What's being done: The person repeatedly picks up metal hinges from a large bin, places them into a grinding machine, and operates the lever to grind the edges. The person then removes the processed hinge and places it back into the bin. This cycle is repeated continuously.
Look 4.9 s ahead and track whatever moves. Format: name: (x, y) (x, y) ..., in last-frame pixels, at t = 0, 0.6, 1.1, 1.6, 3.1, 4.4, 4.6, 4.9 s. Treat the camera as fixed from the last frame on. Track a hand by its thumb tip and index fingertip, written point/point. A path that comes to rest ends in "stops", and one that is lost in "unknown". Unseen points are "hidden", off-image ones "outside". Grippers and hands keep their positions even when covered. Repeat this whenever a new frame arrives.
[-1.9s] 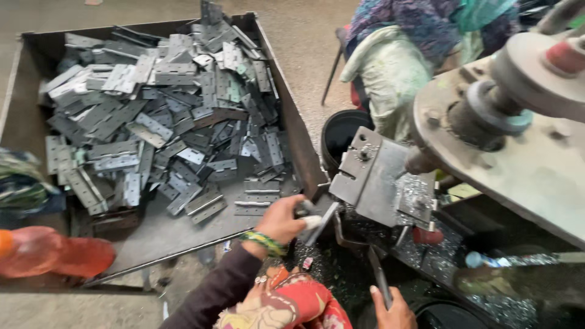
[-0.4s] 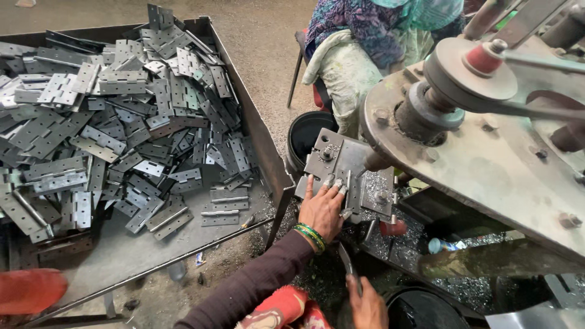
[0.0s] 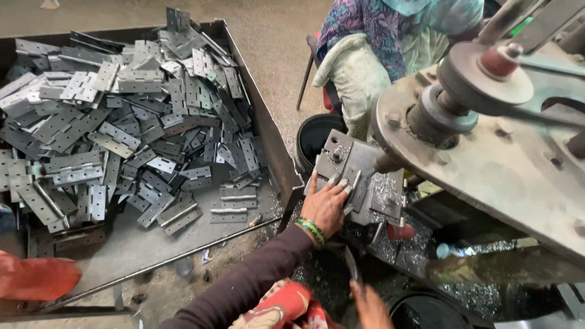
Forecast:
steel hinge: (353, 186) (364, 179) (364, 168) (364, 157) (357, 196) (355, 188) (358, 184) (359, 182)
left hand: (340, 211)/(348, 189) (349, 199)/(355, 185) (351, 188)/(354, 180) (357, 174)/(358, 169) (361, 215)/(360, 183) (341, 211)/(346, 195) (347, 204)/(350, 189) (347, 203)/(352, 186)
right hand: (352, 278)/(356, 278) (355, 285)/(362, 272) (353, 278)/(363, 281) (339, 289)/(348, 269) (356, 287)/(365, 294) (344, 287)/(356, 287) (349, 292)/(360, 289) (345, 289)/(362, 278)

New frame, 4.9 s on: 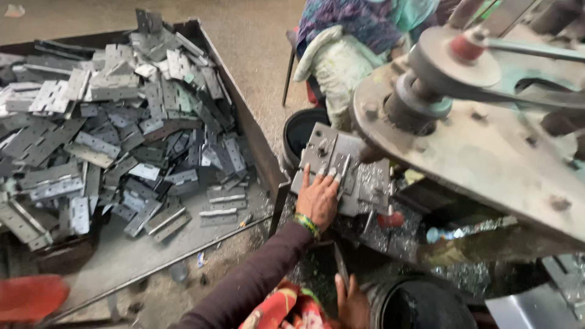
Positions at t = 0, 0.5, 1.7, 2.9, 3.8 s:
metal machine lever handle: (341, 265) (341, 267) (345, 267) (347, 268) (350, 273)
steel hinge: (343, 174) (345, 161) (341, 140) hidden hidden
left hand: (333, 195)/(336, 178) (334, 185)/(337, 171) (333, 185)/(333, 163) (216, 220)/(212, 193) (219, 224)/(218, 199)
right hand: (338, 277)/(354, 265) (345, 272)/(356, 272) (345, 283)/(351, 291) (345, 277)/(352, 287) (345, 285)/(351, 292)

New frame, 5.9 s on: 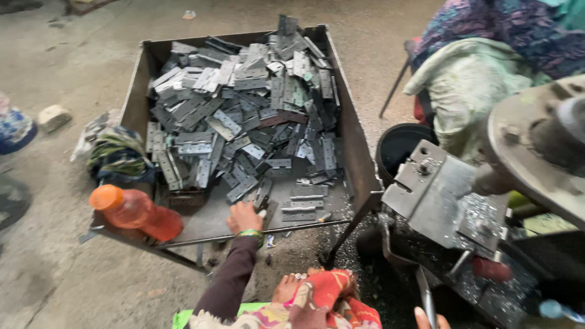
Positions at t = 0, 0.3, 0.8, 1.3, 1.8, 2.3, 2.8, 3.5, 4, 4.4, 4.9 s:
metal machine lever handle: (426, 294) (428, 306) (426, 315) (432, 306) (421, 299) (420, 298) (417, 300) (413, 299) (406, 302) stops
steel hinge: (262, 210) (262, 207) (427, 224) (437, 238) (442, 216) (433, 214) (428, 221) (429, 210) (429, 204) (430, 191) (437, 186)
left hand: (260, 213)/(253, 202) (266, 208)/(260, 201) (416, 249)/(439, 232) (413, 258)/(422, 234) (426, 236)/(434, 215) (422, 239)/(425, 210) (412, 247)/(420, 222) (410, 228)/(418, 213) (405, 221)/(417, 204) (410, 212)/(418, 197) (425, 197)/(428, 187)
right hand: (417, 304)/(424, 309) (419, 316)/(425, 322) (419, 327)/outside (420, 324)/outside (420, 310)/(437, 313) (407, 312)/(417, 318) (404, 314)/(410, 324) (397, 314)/(406, 326) (394, 314)/(403, 325) (398, 311)/(413, 316) (395, 313)/outside

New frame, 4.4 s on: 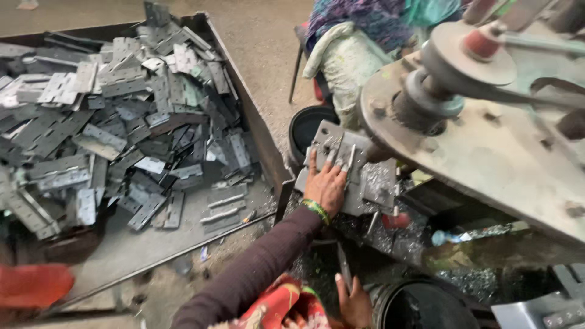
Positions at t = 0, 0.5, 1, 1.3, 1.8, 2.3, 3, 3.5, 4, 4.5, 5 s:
steel hinge: (348, 161) (352, 154) (346, 157) (346, 148) (343, 198) (348, 197) (340, 185) (340, 182) (336, 176) (339, 171) (337, 170)
left hand: (335, 184)/(339, 168) (345, 167)/(345, 157) (337, 172)/(340, 163) (338, 173)/(340, 164) (340, 234)/(334, 202) (342, 203)/(340, 190) (332, 205)/(333, 187) (330, 211)/(332, 184) (327, 204)/(330, 180) (328, 193)/(329, 179) (320, 193)/(325, 179)
right hand: (344, 273)/(357, 273) (343, 276)/(349, 293) (339, 274)/(348, 286) (338, 272)/(344, 278) (344, 283)/(352, 290) (345, 286)/(351, 297) (338, 279)/(353, 279) (341, 270)/(352, 268) (339, 270)/(347, 272) (331, 273)/(343, 275) (331, 275)/(341, 280)

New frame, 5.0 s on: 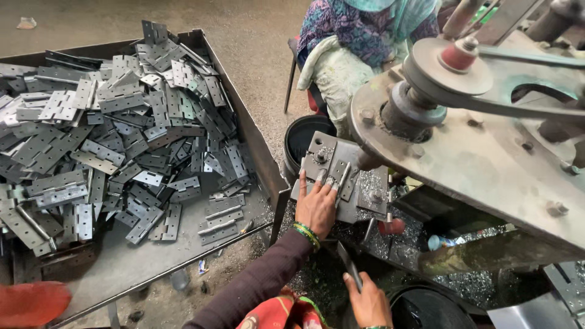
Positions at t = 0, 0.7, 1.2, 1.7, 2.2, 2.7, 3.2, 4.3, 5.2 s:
metal machine lever handle: (349, 265) (347, 269) (349, 265) (342, 271) (347, 278) (341, 271) (342, 277) (350, 273) (347, 272)
steel hinge: (343, 180) (344, 171) (343, 164) (342, 164) (305, 227) (195, 213) hidden hidden hidden
steel hinge: (223, 212) (223, 212) (223, 212) (223, 212) (223, 212) (223, 212) (212, 212) (348, 195) (335, 215)
left hand: (328, 202)/(332, 189) (331, 186)/(334, 185) (335, 176)/(335, 179) (333, 192)/(336, 184) (304, 246)/(313, 225) (206, 218)/(193, 197) (202, 217)/(190, 213) (339, 230)/(337, 202) (308, 232)/(326, 209)

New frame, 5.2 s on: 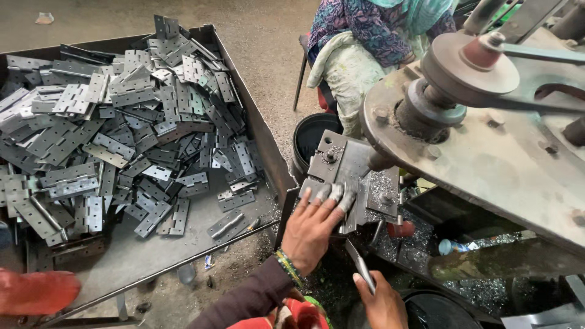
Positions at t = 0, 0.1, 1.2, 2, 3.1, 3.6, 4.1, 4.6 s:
metal machine lever handle: (360, 265) (360, 265) (347, 278) (355, 269) (350, 272) (344, 278) (343, 279) (347, 274)
steel hinge: (348, 208) (342, 206) (348, 201) (347, 192) (346, 187) (348, 180) (350, 171) (349, 166)
left hand: (325, 221)/(344, 197) (321, 213)/(339, 197) (344, 220)/(341, 193) (337, 221)/(340, 196) (335, 210)/(336, 197) (333, 199)/(337, 185) (337, 189)/(338, 178) (339, 182)/(339, 178)
right hand: (357, 276)/(365, 278) (358, 277)/(366, 279) (357, 279)/(354, 287) (354, 282)/(359, 289) (342, 290)/(348, 295) (329, 298)/(344, 278) (344, 283)/(356, 285) (347, 282)/(354, 291)

